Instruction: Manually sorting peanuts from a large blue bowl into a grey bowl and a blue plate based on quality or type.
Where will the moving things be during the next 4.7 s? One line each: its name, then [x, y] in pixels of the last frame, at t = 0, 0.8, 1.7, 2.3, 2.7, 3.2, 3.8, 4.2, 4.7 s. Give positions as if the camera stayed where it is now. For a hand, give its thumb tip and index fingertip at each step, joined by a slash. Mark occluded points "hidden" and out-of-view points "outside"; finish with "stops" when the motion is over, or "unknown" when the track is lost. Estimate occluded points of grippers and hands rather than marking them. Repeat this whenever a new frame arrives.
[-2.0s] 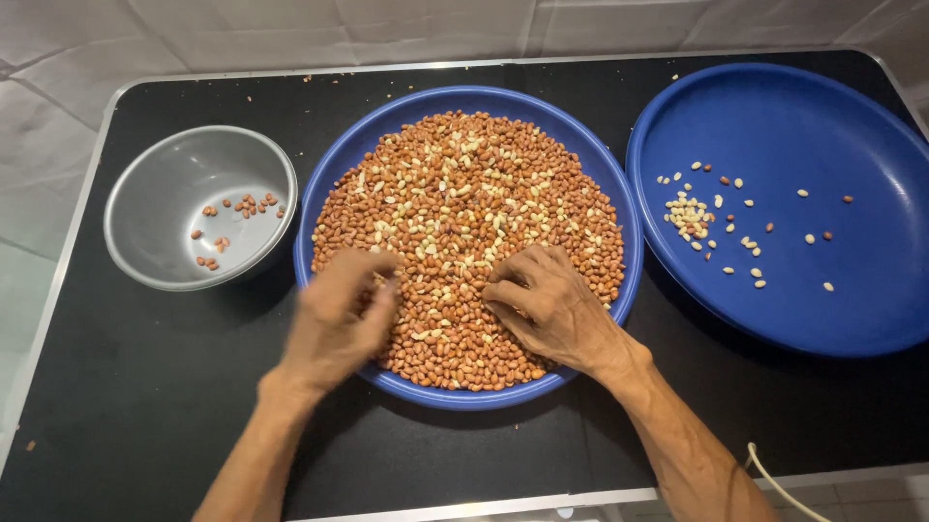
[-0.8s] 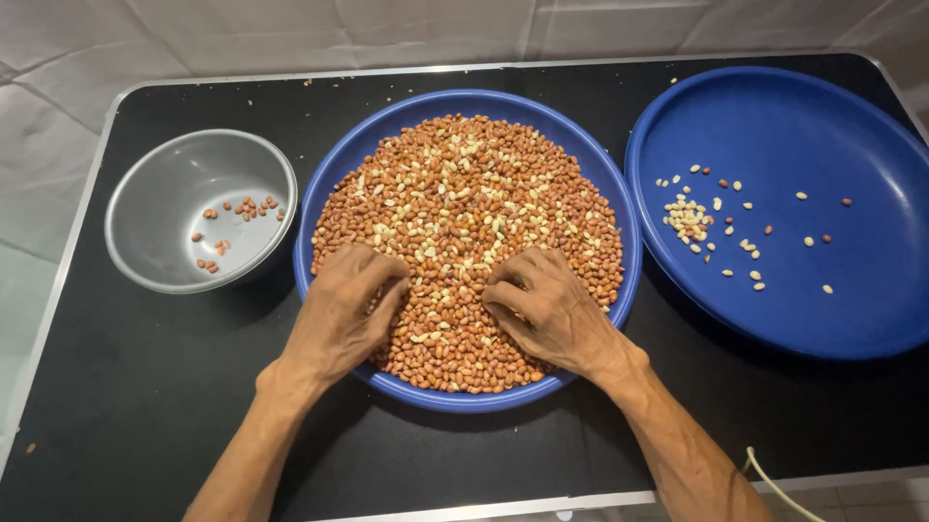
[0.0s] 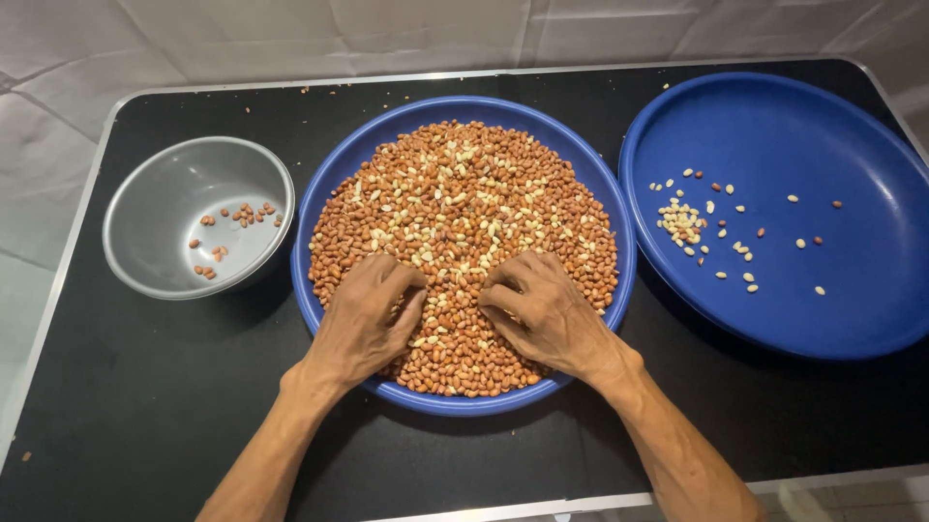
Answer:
left hand: [423, 294]/[423, 289] [406, 282]/[410, 281] [319, 234]/[324, 236] [389, 277]/[398, 264] [413, 296]/[421, 294] [456, 305]/[454, 302] [434, 299]/[444, 287] [373, 266]/[381, 262] [322, 239]/[323, 220]

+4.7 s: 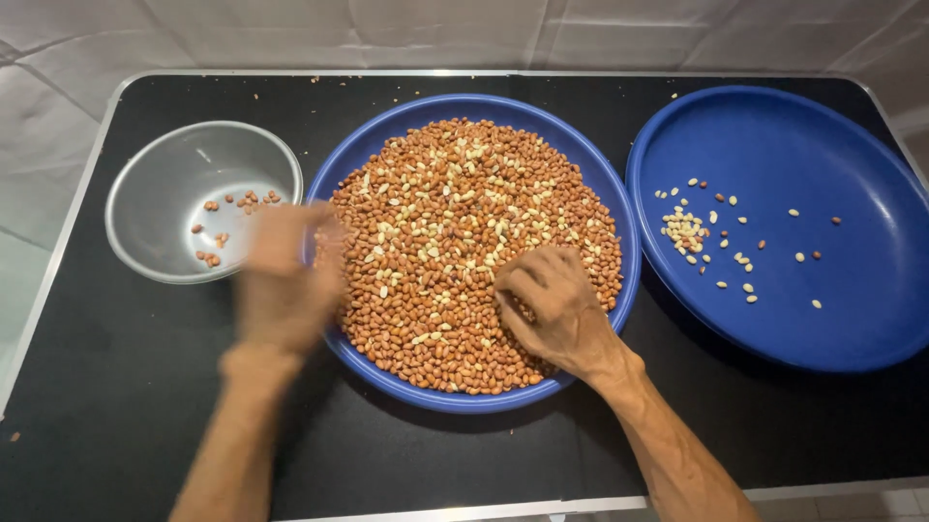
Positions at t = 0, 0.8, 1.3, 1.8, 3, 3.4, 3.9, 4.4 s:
left hand: [330, 232]/[333, 214] [478, 309]/[477, 306] [322, 226]/[336, 221] [204, 218]/[213, 215] [399, 267]/[407, 259] [398, 263]/[407, 257] [400, 268]/[410, 260] [403, 267]/[411, 264]
right hand: [497, 296]/[498, 295] [500, 291]/[503, 290] [622, 220]/[617, 219] [651, 209]/[668, 203] [444, 346]/[428, 337] [440, 334]/[433, 338] [497, 285]/[491, 269] [630, 229]/[635, 216]

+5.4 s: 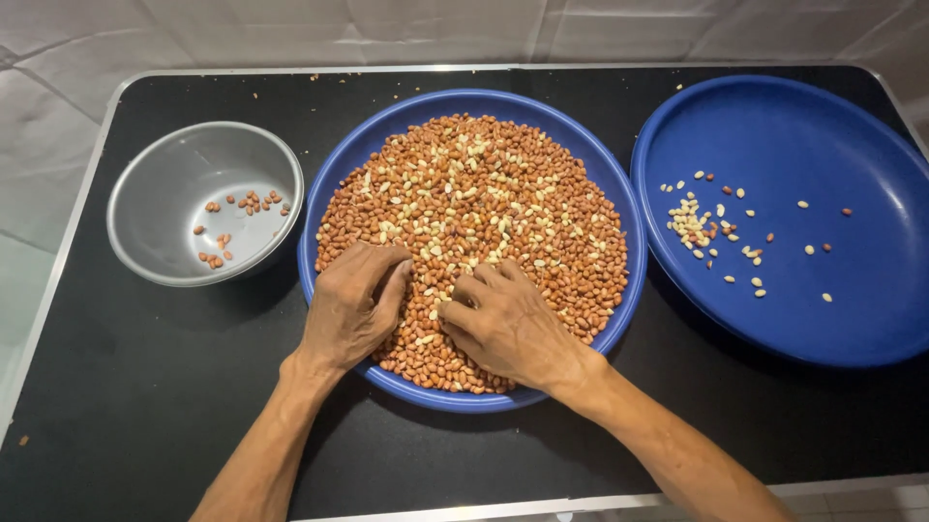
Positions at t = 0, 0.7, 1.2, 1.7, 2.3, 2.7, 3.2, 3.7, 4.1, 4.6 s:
left hand: [407, 266]/[416, 261] [408, 265]/[417, 260] [407, 267]/[416, 262] [408, 265]/[415, 263] [414, 268]/[414, 263] [471, 315]/[477, 312] [471, 319]/[475, 315] [292, 215]/[298, 218] [324, 258]/[330, 248] [391, 280]/[393, 278]
right hand: [447, 326]/[454, 322] [468, 314]/[462, 312] [455, 306]/[451, 307] [501, 289]/[481, 289] [629, 242]/[629, 226] [507, 306]/[502, 300] [509, 301]/[507, 300] [507, 302]/[505, 301] [498, 340]/[479, 330] [487, 333]/[483, 338]

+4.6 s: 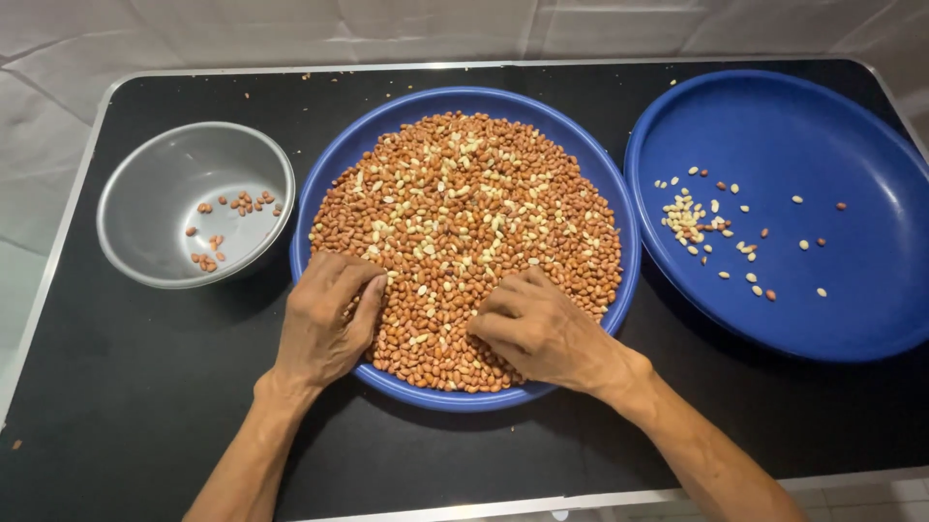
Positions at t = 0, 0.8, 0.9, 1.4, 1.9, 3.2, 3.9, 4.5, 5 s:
small tan peanut: hidden [721, 219] [745, 210] [738, 236] [738, 236] [738, 236] [738, 236] [738, 236] hidden
left hand: [384, 279]/[386, 278] [383, 280]/[381, 279] [383, 279]/[381, 279] [378, 276]/[384, 281] [379, 277]/[384, 281] [464, 328]/[466, 324] [508, 295]/[519, 292] [432, 277]/[444, 249] [302, 213]/[286, 185]
right hand: [480, 332]/[477, 337] [729, 210]/[732, 208] [755, 206]/[752, 198] [429, 346]/[414, 343] [423, 336]/[415, 339] [555, 294]/[552, 282] [527, 302]/[525, 289] [593, 260]/[592, 249] [694, 224]/[699, 215]

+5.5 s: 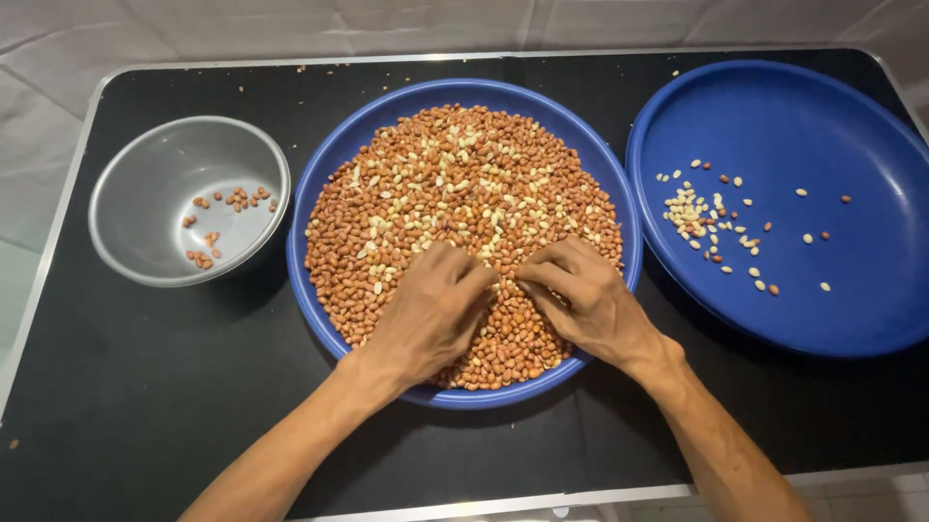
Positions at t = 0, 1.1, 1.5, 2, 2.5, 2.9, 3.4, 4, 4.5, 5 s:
left hand: [486, 298]/[498, 285] [499, 280]/[505, 277] [509, 286]/[512, 280] [197, 190]/[202, 189] [507, 296]/[511, 289] [518, 305]/[515, 301] [491, 291]/[498, 284] [191, 201]/[194, 200] [338, 232]/[344, 229] [391, 242]/[389, 231]
right hand: [522, 283]/[513, 279] [546, 256]/[538, 254] [545, 260]/[537, 257] [543, 265]/[538, 259] [540, 264]/[532, 261] [541, 265]/[531, 264] [541, 266]/[531, 263] [537, 270]/[536, 264] [536, 271]/[528, 265] [559, 242]/[553, 233]

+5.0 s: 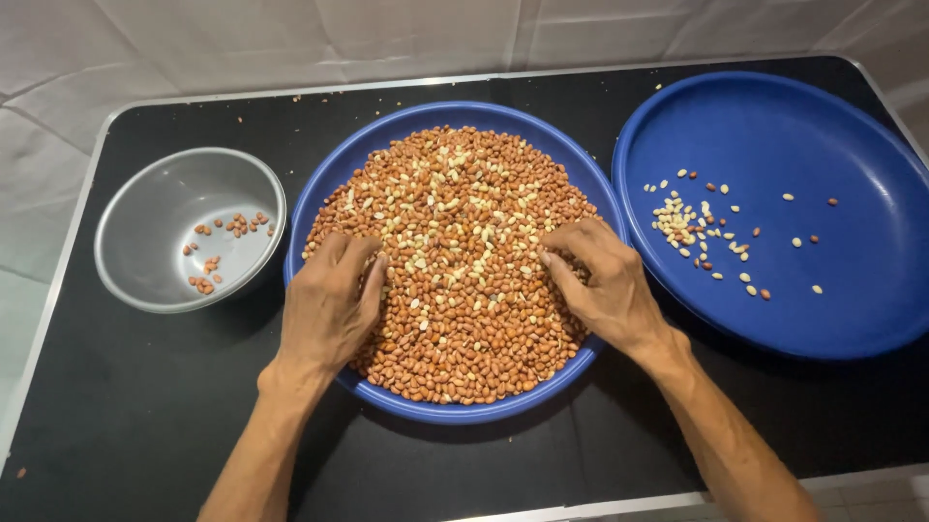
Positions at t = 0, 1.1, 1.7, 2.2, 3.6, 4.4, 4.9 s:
pale peeled peanut: hidden hidden hidden hidden hidden [562, 239] [649, 204]
left hand: [384, 262]/[381, 251] [454, 333]/[460, 330] [427, 295]/[436, 280] [461, 290]/[461, 283] [402, 283]/[406, 279] [398, 281]/[404, 277] [396, 282]/[396, 279]
right hand: [546, 256]/[539, 247] [500, 315]/[492, 315] [481, 281]/[464, 276] [506, 290]/[494, 285] [484, 310]/[478, 309] [564, 247]/[560, 234] [649, 209]/[652, 204]

